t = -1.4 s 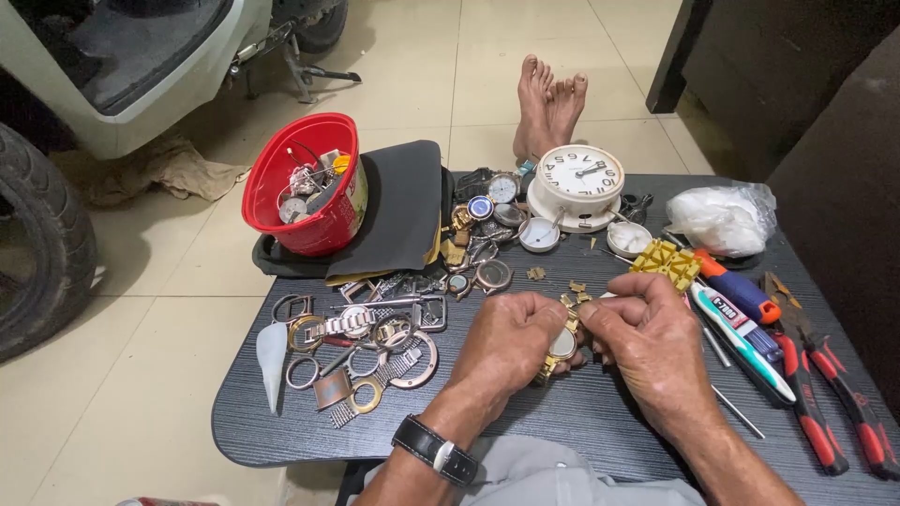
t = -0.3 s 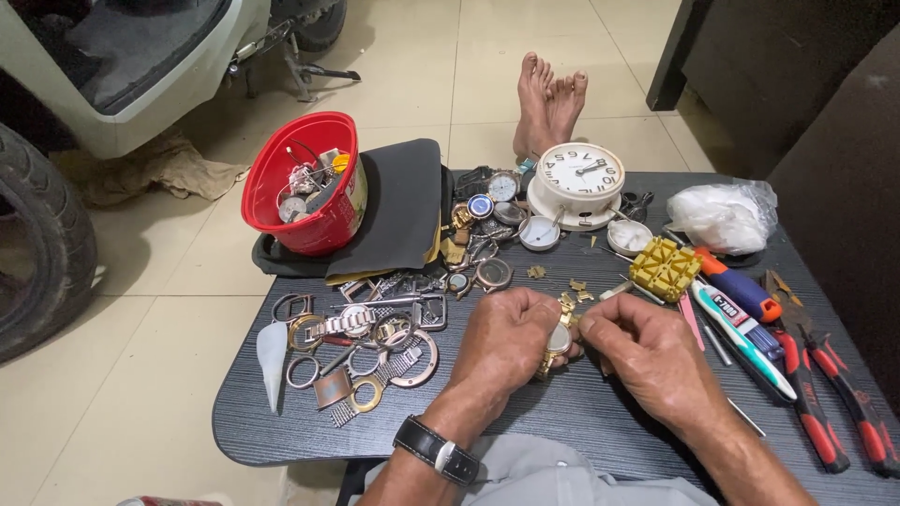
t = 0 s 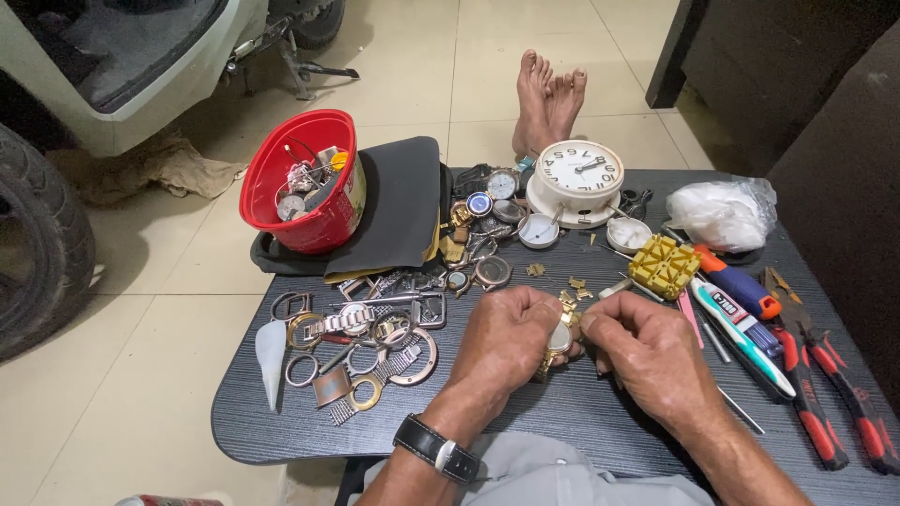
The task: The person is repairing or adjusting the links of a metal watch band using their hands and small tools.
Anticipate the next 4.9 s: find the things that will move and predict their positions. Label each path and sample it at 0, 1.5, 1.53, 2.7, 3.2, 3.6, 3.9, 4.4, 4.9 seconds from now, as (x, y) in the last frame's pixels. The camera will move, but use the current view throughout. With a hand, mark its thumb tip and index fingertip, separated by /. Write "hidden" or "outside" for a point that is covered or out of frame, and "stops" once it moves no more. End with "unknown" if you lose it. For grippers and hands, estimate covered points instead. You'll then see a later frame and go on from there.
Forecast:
right hand: (591, 326)/(584, 334) (585, 328)/(579, 340) (585, 329)/(580, 340) (588, 327)/(580, 331) (588, 329)/(580, 335) (589, 302)/(582, 335) stops

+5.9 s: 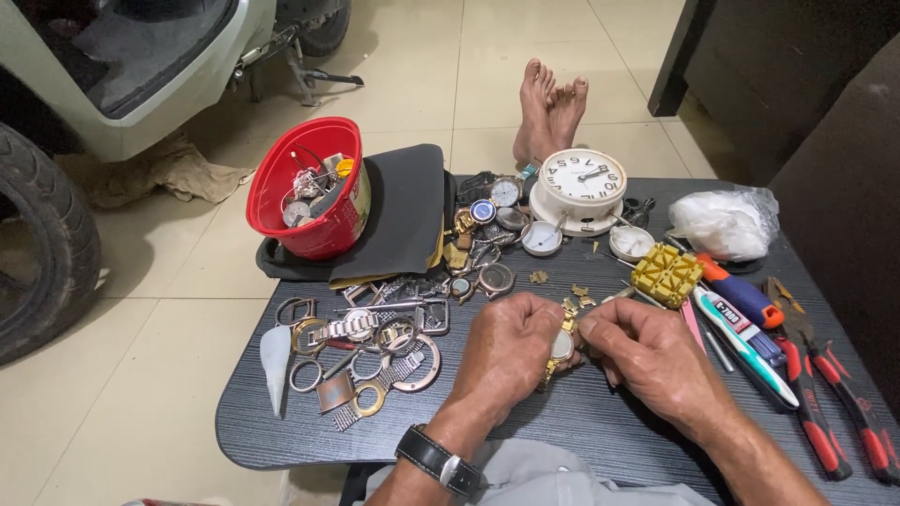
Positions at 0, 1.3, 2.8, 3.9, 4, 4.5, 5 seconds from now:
gold wristwatch with white dial: (561, 346) (563, 350) (570, 340) (574, 347) (573, 346) (584, 347) (573, 342)
left hand: (556, 315)/(564, 325) (563, 317)/(569, 331) (554, 311)/(562, 315) (562, 319)/(571, 327) (561, 317)/(558, 304) (578, 327)/(582, 336) (573, 318)/(579, 324)
right hand: (586, 329)/(584, 347) (594, 342)/(592, 344) (579, 327)/(567, 333) (576, 319)/(570, 324) (578, 319)/(572, 327) (594, 313)/(584, 327) (587, 319)/(577, 326)

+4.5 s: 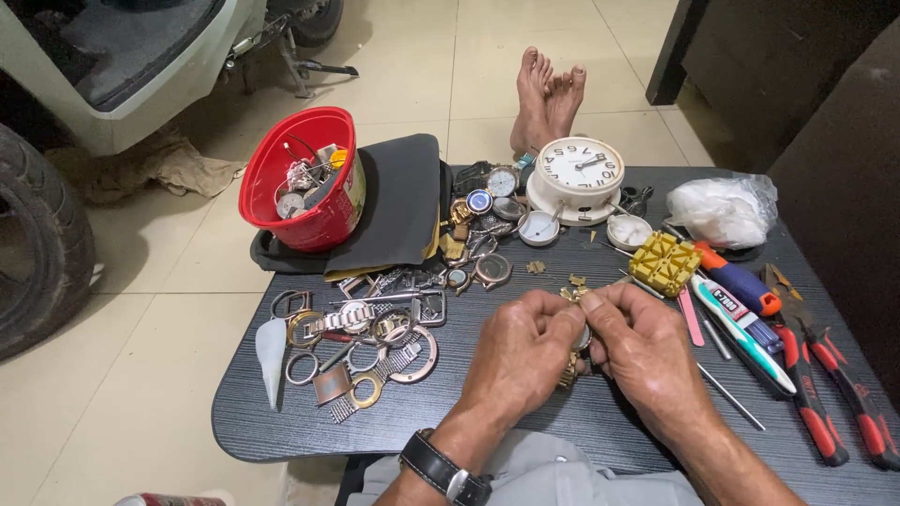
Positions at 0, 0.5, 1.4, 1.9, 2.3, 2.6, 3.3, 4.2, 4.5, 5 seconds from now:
gold wristwatch with white dial: (579, 337) (568, 333) (560, 334) (557, 333) (561, 338) (560, 339) (551, 333) (556, 337) stops
left hand: (574, 318)/(577, 327) (569, 308)/(575, 315) (558, 304)/(565, 311) (553, 303)/(561, 314) (560, 307)/(565, 319) (563, 310)/(565, 318) (554, 305)/(558, 309) (562, 310)/(563, 322) stops
right hand: (590, 303)/(580, 318) (583, 309)/(573, 317) (583, 316)/(573, 330) (578, 325)/(570, 332) (581, 307)/(571, 317) (581, 305)/(568, 317) (582, 318)/(572, 329) (574, 329)/(573, 334) (582, 318)/(570, 334) (579, 327)/(572, 334)

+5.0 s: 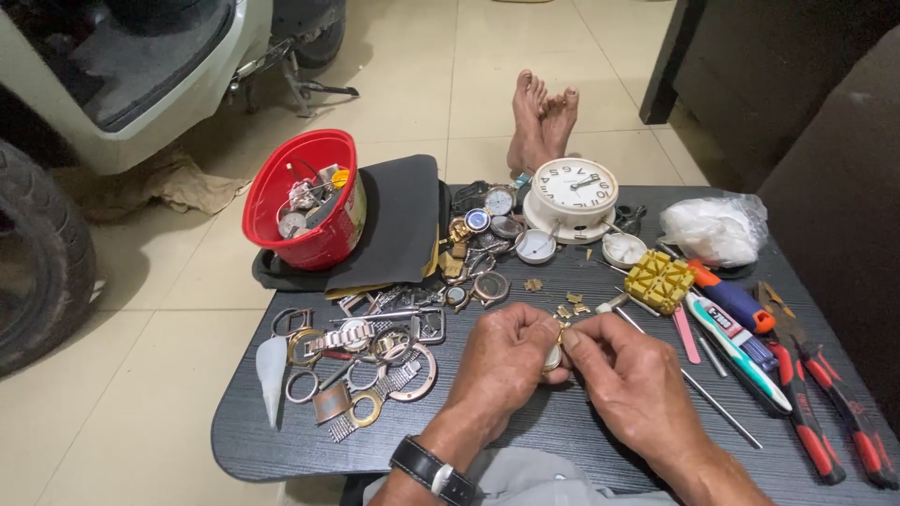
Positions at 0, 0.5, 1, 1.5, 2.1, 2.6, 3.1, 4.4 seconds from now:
gold wristwatch with white dial: (553, 356) (541, 336) (544, 332) (543, 330) (545, 326) (544, 328) (546, 333) (548, 338)
small metal watchmaker's hammer: (686, 375) (631, 329) (611, 350) (608, 342) (585, 371) (617, 333) hidden hidden
gold watch band segment: hidden (581, 342) (581, 342) (581, 342) (581, 342) (581, 342) (581, 342) (570, 325)
left hand: (558, 329)/(561, 337) (536, 310)/(548, 312) (539, 307)/(543, 304) (535, 304)/(542, 304) (538, 302)/(543, 302) (534, 301)/(540, 299) (540, 305)/(547, 305) (538, 309)/(552, 313)
right hand: (573, 344)/(567, 351) (647, 341)/(664, 360) (609, 354)/(597, 345) (606, 347)/(597, 337) (578, 357)/(568, 351) (617, 349)/(617, 340) (582, 319)/(580, 310) (586, 313)/(580, 315)

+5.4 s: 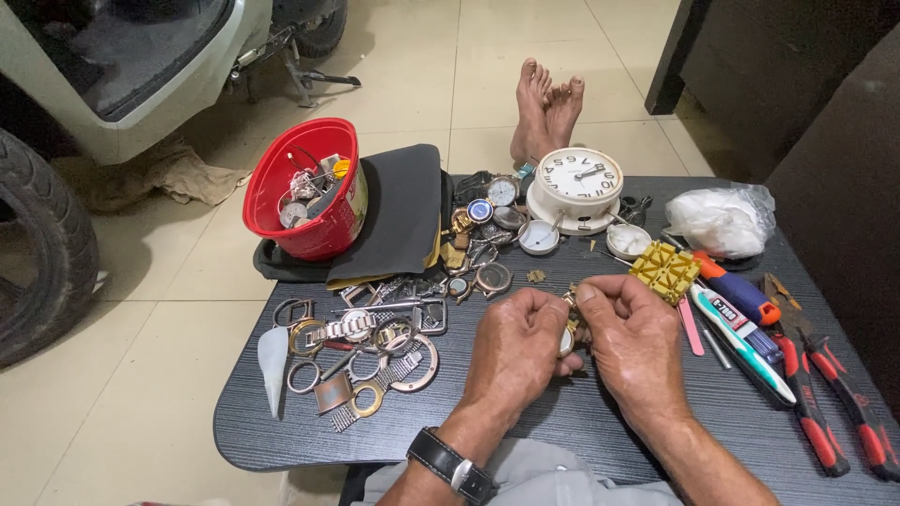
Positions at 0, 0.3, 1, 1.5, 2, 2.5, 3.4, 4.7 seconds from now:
gold wristwatch with white dial: (565, 340) (565, 337) (564, 341) (544, 333) (538, 331) (536, 328) (541, 328) (556, 332)
gold watch band segment: (577, 312) (574, 310) (573, 315) (586, 332) hidden hidden (563, 318) (567, 318)
left hand: (562, 309)/(571, 318) (558, 319)/(563, 305) (565, 320)/(566, 315) (537, 307)/(540, 300) (533, 307)/(534, 293) (532, 302)/(533, 290) (534, 301)/(537, 292) (552, 304)/(554, 295)
right hand: (586, 297)/(581, 293) (584, 300)/(579, 296) (582, 306)/(575, 301) (598, 296)/(592, 297) (584, 314)/(576, 309) (561, 288)/(561, 296) (568, 311)/(556, 299) (571, 314)/(573, 312)

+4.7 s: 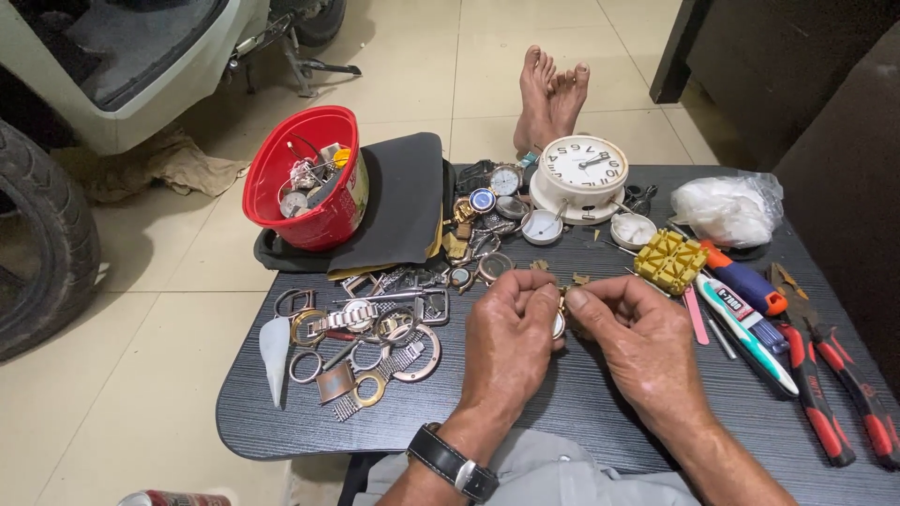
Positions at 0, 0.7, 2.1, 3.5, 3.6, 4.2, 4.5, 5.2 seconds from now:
gold watch band segment: (570, 309) (567, 300) hidden (585, 334) (586, 335) (583, 334) stops
left hand: (555, 295)/(557, 285) (552, 301)/(557, 286) (562, 309)/(570, 320) (567, 314)/(568, 317) (568, 314)/(570, 318) (564, 313)/(569, 320) (569, 314)/(570, 315) (558, 321)/(564, 314)

